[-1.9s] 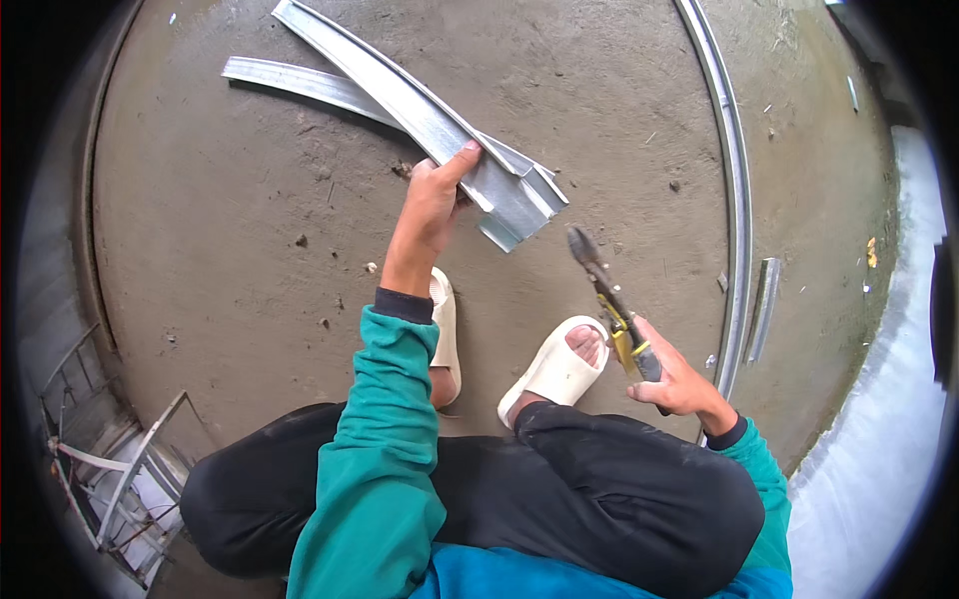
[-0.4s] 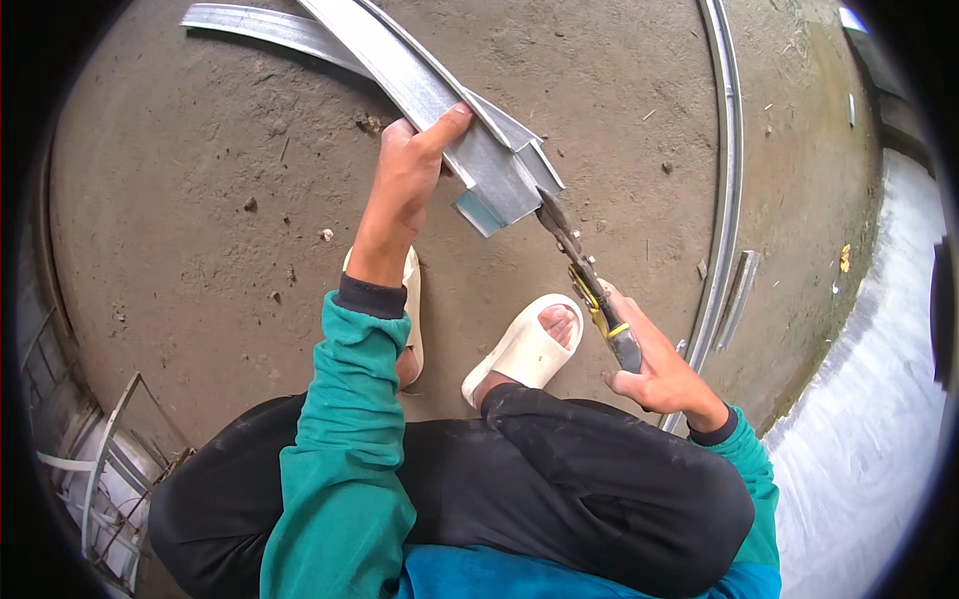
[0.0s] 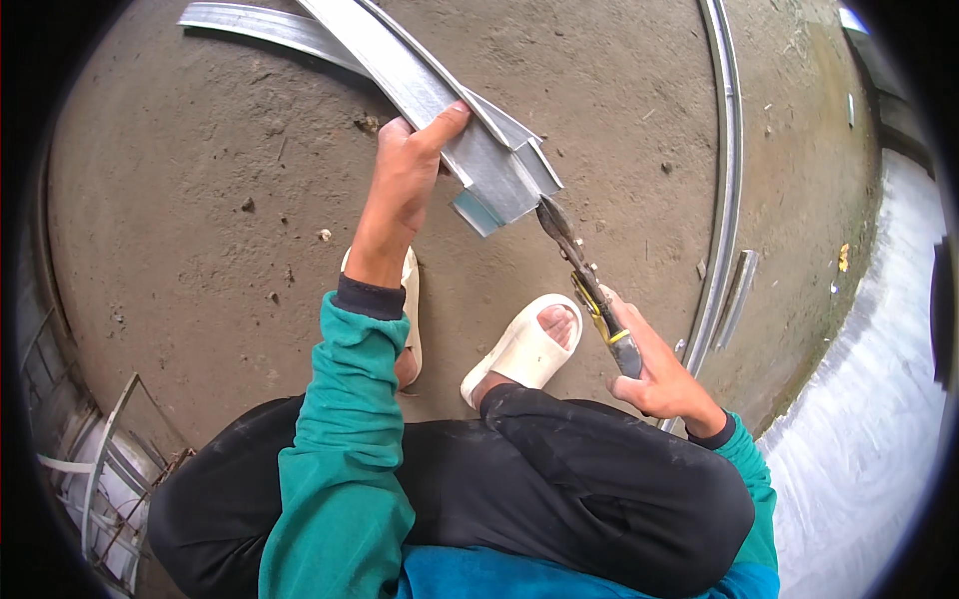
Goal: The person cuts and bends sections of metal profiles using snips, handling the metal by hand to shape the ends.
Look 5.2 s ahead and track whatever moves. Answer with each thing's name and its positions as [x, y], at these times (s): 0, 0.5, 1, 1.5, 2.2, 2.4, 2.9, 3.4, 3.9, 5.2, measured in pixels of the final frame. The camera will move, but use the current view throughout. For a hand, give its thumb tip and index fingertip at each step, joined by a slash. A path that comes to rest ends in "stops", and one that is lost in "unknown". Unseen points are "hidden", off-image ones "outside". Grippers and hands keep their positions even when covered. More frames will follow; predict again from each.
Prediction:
notched galvanized metal channel: [420, 82] [421, 82] [422, 85] [423, 92] [422, 85] [422, 86] [410, 79] [389, 66] [377, 64] [399, 87]
yellow and gray tin snips: [589, 286] [582, 271] [580, 270] [572, 269] [577, 257] [577, 260] [567, 268] [584, 237] [556, 241] [581, 288]
left hand: [462, 103]/[467, 110] [463, 105]/[468, 111] [464, 105]/[469, 113] [470, 112]/[474, 122] [472, 112]/[475, 120] [479, 119]/[479, 135] [474, 119]/[474, 134] [446, 103]/[453, 108] [428, 95]/[441, 93] [443, 109]/[456, 116]
right hand: [622, 382]/[607, 286] [615, 368]/[600, 273] [607, 360]/[598, 272] [594, 348]/[588, 283] [603, 324]/[603, 302] [598, 328]/[594, 302] [593, 344]/[579, 307] [580, 311]/[575, 283] [553, 296]/[560, 269] [603, 373]/[591, 331]

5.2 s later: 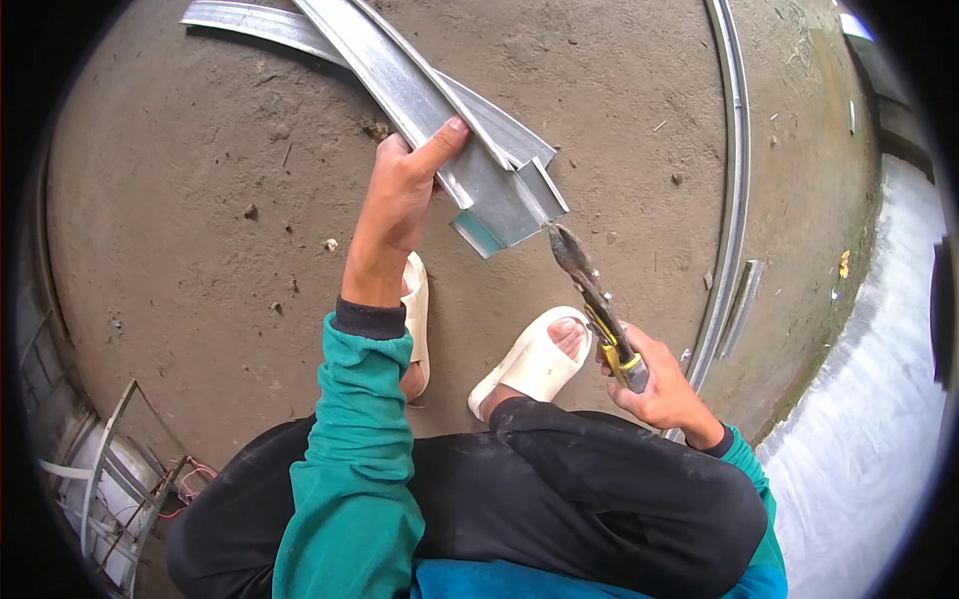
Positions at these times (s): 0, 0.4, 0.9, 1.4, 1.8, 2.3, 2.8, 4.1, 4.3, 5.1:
left hand: [461, 118]/[472, 126] [465, 119]/[472, 124] [468, 120]/[475, 126] [471, 125]/[479, 130] [475, 124]/[484, 132] [476, 127]/[484, 135] [480, 128]/[488, 135] [481, 138]/[488, 147] stops
right hand: [617, 388]/[604, 346] [624, 389]/[612, 346] [619, 377]/[612, 346] [605, 364]/[607, 343] [605, 355]/[611, 336] [611, 350]/[608, 308] [613, 345]/[610, 311] [601, 350]/[600, 306] [598, 351]/[600, 312] [590, 340]/[593, 300]

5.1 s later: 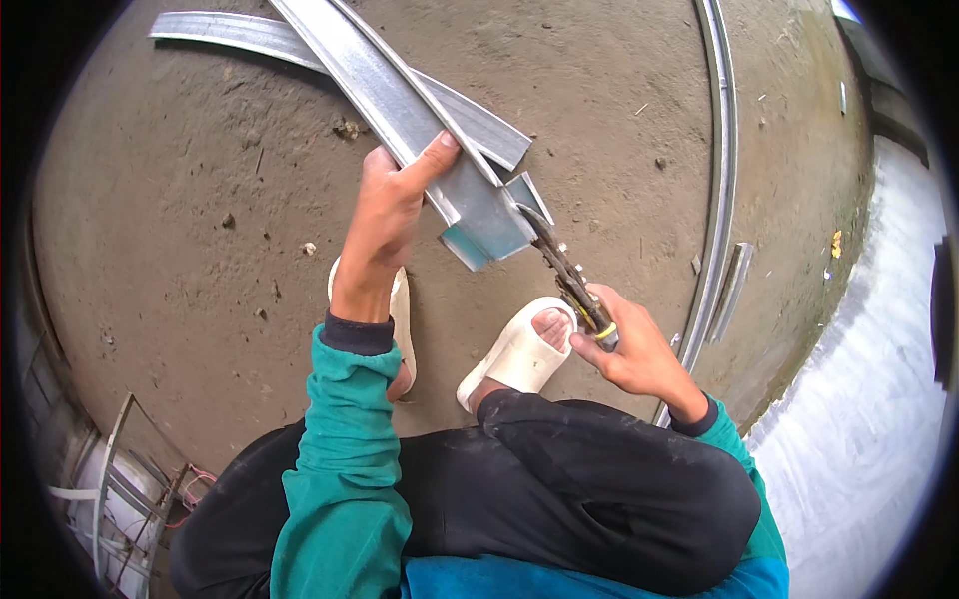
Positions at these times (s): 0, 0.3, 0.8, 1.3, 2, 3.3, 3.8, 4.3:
notched galvanized metal channel: [390, 97] [393, 91] [392, 88] [377, 88] [381, 72] [411, 22] outside outside
yellow and gray tin snips: [569, 280] [571, 267] [565, 271] [551, 279] [544, 269] [632, 248] [608, 227] [595, 249]
left hand: [456, 134]/[464, 139] [460, 129]/[471, 134] [460, 127]/[466, 133] [444, 129]/[447, 135] [454, 124]/[459, 129] [456, 118]/[439, 108] unknown
right hand: [576, 335]/[578, 294] [565, 308]/[571, 279] [566, 318]/[576, 300] [557, 333]/[561, 299] [541, 325]/[553, 288] [621, 276]/[658, 257] [609, 261]/[642, 238] [609, 285]/[623, 265]

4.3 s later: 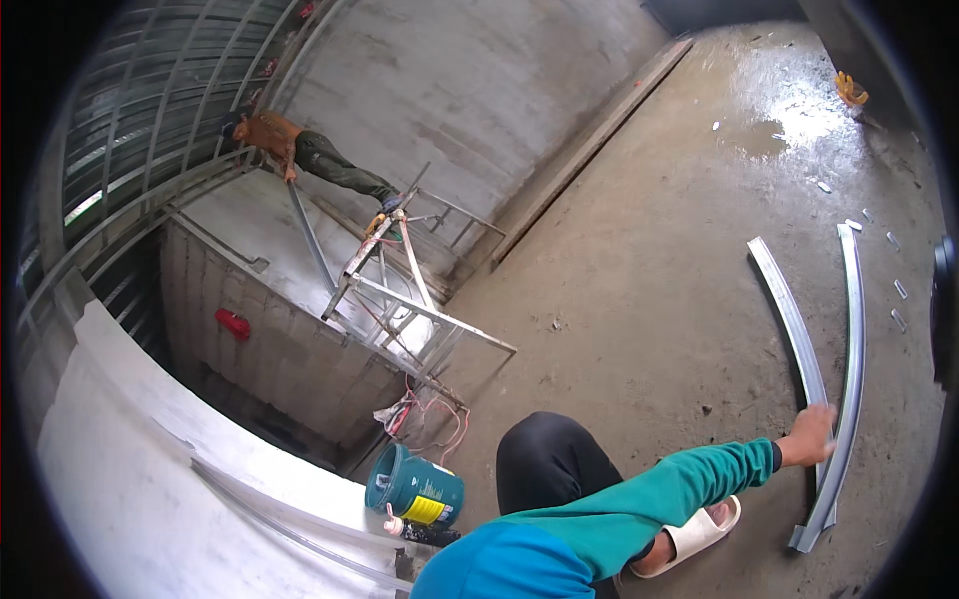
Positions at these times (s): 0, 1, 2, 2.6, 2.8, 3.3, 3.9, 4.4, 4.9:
notched galvanized metal channel: [854, 382] [843, 401] [870, 443] stops
left hand: [828, 446]/[836, 422] [815, 426]/[807, 431] [868, 435]/[862, 444] [869, 441]/[858, 451] [869, 441]/[858, 452] [870, 443]/[859, 452] [868, 444]/[858, 454] [865, 449]/[854, 460] [864, 453]/[852, 464]

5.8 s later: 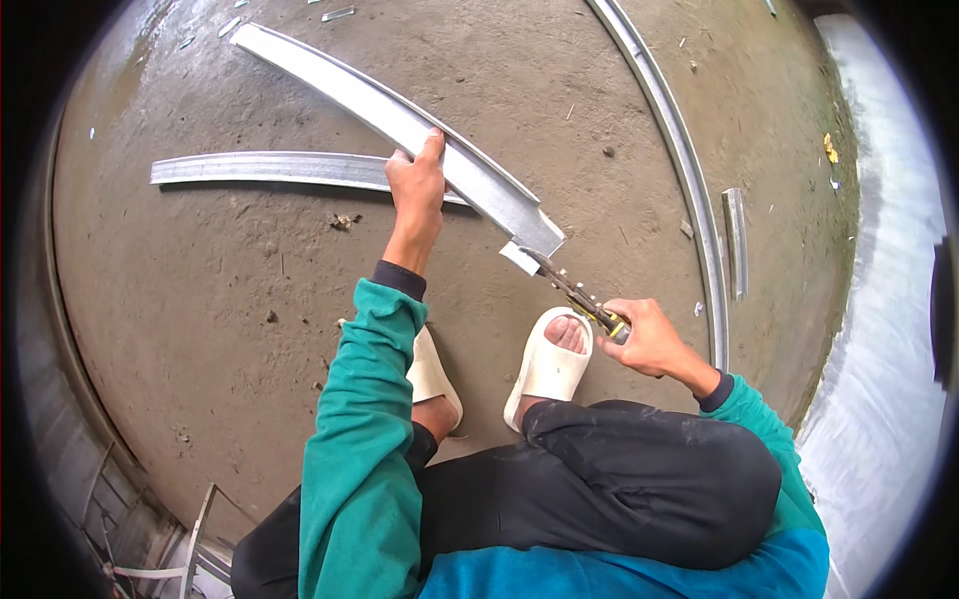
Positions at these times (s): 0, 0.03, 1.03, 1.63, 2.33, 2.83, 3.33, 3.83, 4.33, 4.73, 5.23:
notched galvanized metal channel: [409, 127] [411, 127] [412, 128] [418, 131] [407, 135] [421, 110] [422, 121] [418, 121] [427, 105] [421, 110] [399, 112]
yellow and gray tin snips: [580, 295] [581, 295] [582, 295] [581, 298] [587, 286] [598, 269] [582, 279] [587, 293] [591, 269] [601, 269] [632, 264]
left hand: [434, 128]/[437, 144] [433, 130]/[437, 145] [438, 132]/[440, 142] [442, 133]/[444, 142] [435, 137]/[438, 141] [441, 110]/[444, 115] [441, 120]/[445, 119] [433, 112]/[447, 128] [533, 203]/[523, 237] [541, 210]/[538, 226] [514, 214]/[514, 228]
right hand: [604, 341]/[606, 322] [603, 341]/[606, 323] [605, 342]/[606, 322] [603, 344]/[607, 327] [617, 322]/[629, 300] [616, 317]/[611, 290] [605, 332]/[598, 304] [615, 357]/[610, 326] [610, 330]/[613, 295] [621, 329]/[629, 297] [630, 302]/[656, 265]

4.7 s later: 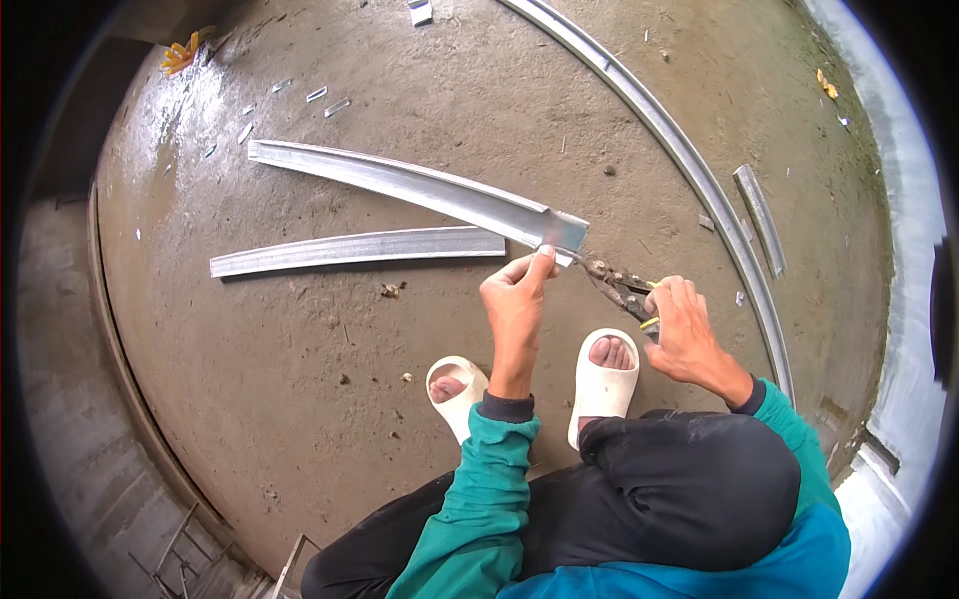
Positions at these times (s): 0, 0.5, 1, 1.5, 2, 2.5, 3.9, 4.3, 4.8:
notched galvanized metal channel: [423, 187] [407, 192] [398, 195] [392, 199] [399, 194] [422, 197] [415, 191] [416, 195] [423, 195]
yellow and gray tin snips: [620, 286] [657, 272] [656, 291] [656, 291] [656, 291] [656, 291] [614, 307] stops
left hand: [547, 248]/[551, 262] [526, 256]/[532, 268] [520, 266]/[526, 274] [517, 283]/[521, 269] [402, 184]/[421, 188] [402, 167]/[412, 167] [432, 166]/[437, 173] [438, 173]/[441, 178] [454, 176]/[452, 181]
right hand: [654, 338]/[653, 306] [665, 310]/[681, 267] [537, 254]/[539, 255] [534, 255]/[522, 258] [558, 239]/[547, 237] [666, 337]/[696, 260] [671, 368]/[638, 308] [663, 366]/[632, 314] [647, 365]/[637, 334]

